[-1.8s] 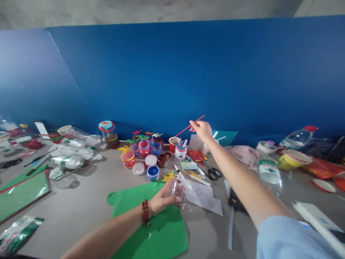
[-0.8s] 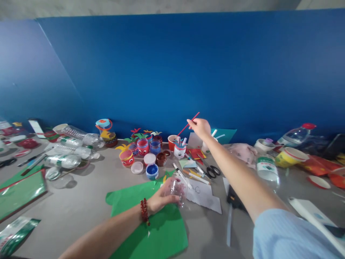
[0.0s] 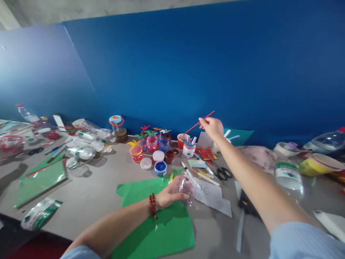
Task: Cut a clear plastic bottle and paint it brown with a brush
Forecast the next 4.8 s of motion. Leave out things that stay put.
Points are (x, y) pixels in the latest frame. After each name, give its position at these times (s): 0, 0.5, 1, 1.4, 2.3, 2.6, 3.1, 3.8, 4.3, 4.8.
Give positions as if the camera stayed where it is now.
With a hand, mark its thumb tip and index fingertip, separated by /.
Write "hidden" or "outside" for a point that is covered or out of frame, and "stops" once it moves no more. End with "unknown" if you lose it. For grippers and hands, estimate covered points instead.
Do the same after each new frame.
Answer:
red paintbrush: (198, 123) (200, 123) (207, 123) (206, 125) (199, 138) (191, 144) stops
cut clear plastic bottle piece: (185, 189) (186, 190) (187, 190) (186, 189) (186, 189) (186, 189) (185, 187) (185, 183) stops
left hand: (188, 198)/(188, 181) (189, 198)/(189, 181) (189, 198)/(189, 182) (189, 198)/(190, 181) (188, 198)/(189, 180) (188, 197)/(188, 180) (187, 195)/(188, 179) (187, 192)/(187, 177) stops
right hand: (198, 120)/(201, 128) (203, 117)/(204, 126) (210, 117)/(209, 126) (210, 119)/(209, 127) (201, 133)/(198, 138) (193, 141)/(192, 144) (196, 142)/(193, 144) (194, 140)/(192, 144) stops

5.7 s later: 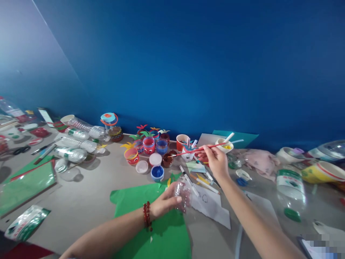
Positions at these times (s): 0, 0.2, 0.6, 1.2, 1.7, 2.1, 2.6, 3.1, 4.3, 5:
red paintbrush: (198, 150) (198, 150) (199, 153) (199, 155) (201, 155) (200, 155) (201, 155) (206, 156) (244, 186) (233, 182)
cut clear plastic bottle piece: (183, 197) (181, 194) (181, 195) (182, 195) (181, 194) (181, 194) (182, 194) (181, 193) (181, 191) (179, 190)
left hand: (181, 199)/(185, 185) (179, 194)/(183, 182) (179, 194)/(183, 183) (179, 194)/(183, 183) (178, 194)/(183, 183) (178, 194)/(183, 183) (178, 193)/(183, 182) (176, 191)/(181, 181) (178, 194)/(181, 180) (177, 189)/(181, 181)
right hand: (203, 145)/(201, 149) (205, 145)/(202, 149) (204, 149)/(202, 152) (206, 152)/(202, 154) (206, 153)/(203, 154) (205, 152)/(201, 153) (206, 153)/(203, 154) (215, 154)/(210, 155) (252, 183)/(243, 184) (252, 180)/(246, 180)

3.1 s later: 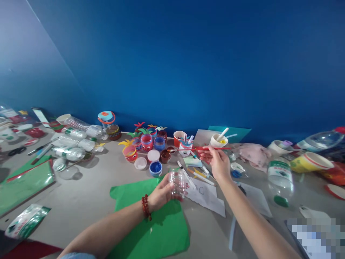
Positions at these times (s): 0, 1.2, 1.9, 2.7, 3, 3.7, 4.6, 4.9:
red paintbrush: (201, 150) (235, 174) (226, 172) (227, 181) (229, 183) (226, 183) stops
cut clear plastic bottle piece: (178, 186) (178, 183) (176, 182) (148, 172) (138, 172) (120, 199) (130, 202) (134, 200)
left hand: (173, 184)/(178, 175) (175, 186)/(178, 173) (174, 181)/(178, 175) (150, 175)/(150, 163) (140, 175)/(140, 163) (126, 200)/(117, 184) (134, 206)/(130, 190) (136, 205)/(133, 189)
right hand: (209, 147)/(205, 149) (242, 171)/(234, 172) (242, 169)/(238, 170) (249, 180)/(245, 180) (244, 183)/(240, 181) (239, 182)/(238, 182) stops

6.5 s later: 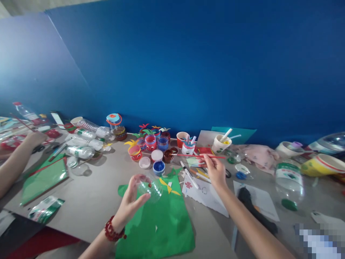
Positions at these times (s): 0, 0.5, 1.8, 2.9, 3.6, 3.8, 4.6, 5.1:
red paintbrush: (199, 156) (201, 157) (218, 176) (222, 183) (224, 187) (224, 187) (225, 187) (227, 187)
cut clear plastic bottle piece: (148, 189) (155, 189) (177, 184) (175, 182) stops
left hand: (148, 192)/(143, 178) (154, 188)/(152, 177) (176, 185)/(175, 175) (170, 182)/(172, 171) stops
right hand: (206, 155)/(203, 156) (209, 156)/(206, 157) (228, 178)/(227, 177) (218, 181)/(215, 182) (214, 183)/(211, 185) (214, 183)/(211, 185) (216, 183)/(213, 185) (218, 183)/(215, 185)

